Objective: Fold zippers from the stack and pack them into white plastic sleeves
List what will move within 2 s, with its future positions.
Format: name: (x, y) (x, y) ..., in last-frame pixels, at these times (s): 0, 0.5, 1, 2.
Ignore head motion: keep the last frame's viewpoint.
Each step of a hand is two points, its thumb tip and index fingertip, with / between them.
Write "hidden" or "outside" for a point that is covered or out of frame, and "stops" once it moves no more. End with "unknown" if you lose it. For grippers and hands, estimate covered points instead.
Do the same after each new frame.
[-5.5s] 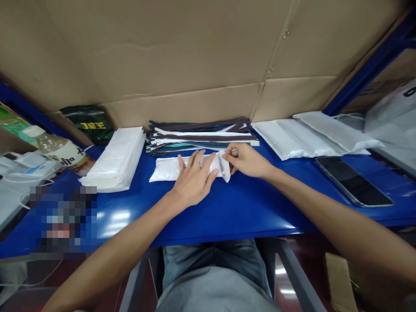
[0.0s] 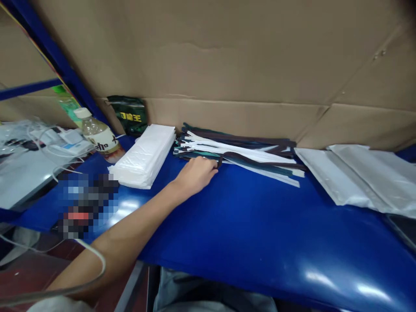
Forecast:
dark zipper: (246, 161) (246, 163) (237, 158) (244, 146)
left hand: (215, 171)/(215, 174) (216, 172)/(216, 176) (215, 167)/(217, 173) (182, 136)/(178, 141)

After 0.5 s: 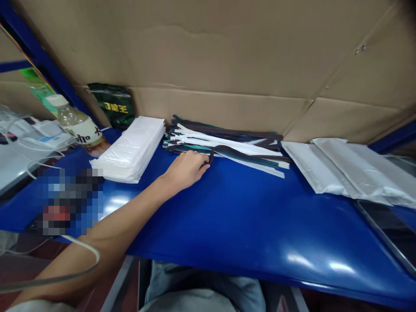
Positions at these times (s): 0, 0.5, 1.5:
dark zipper: (235, 156) (227, 151) (233, 138)
left hand: (207, 165)/(207, 169) (205, 160)/(207, 166) (171, 128)/(167, 133)

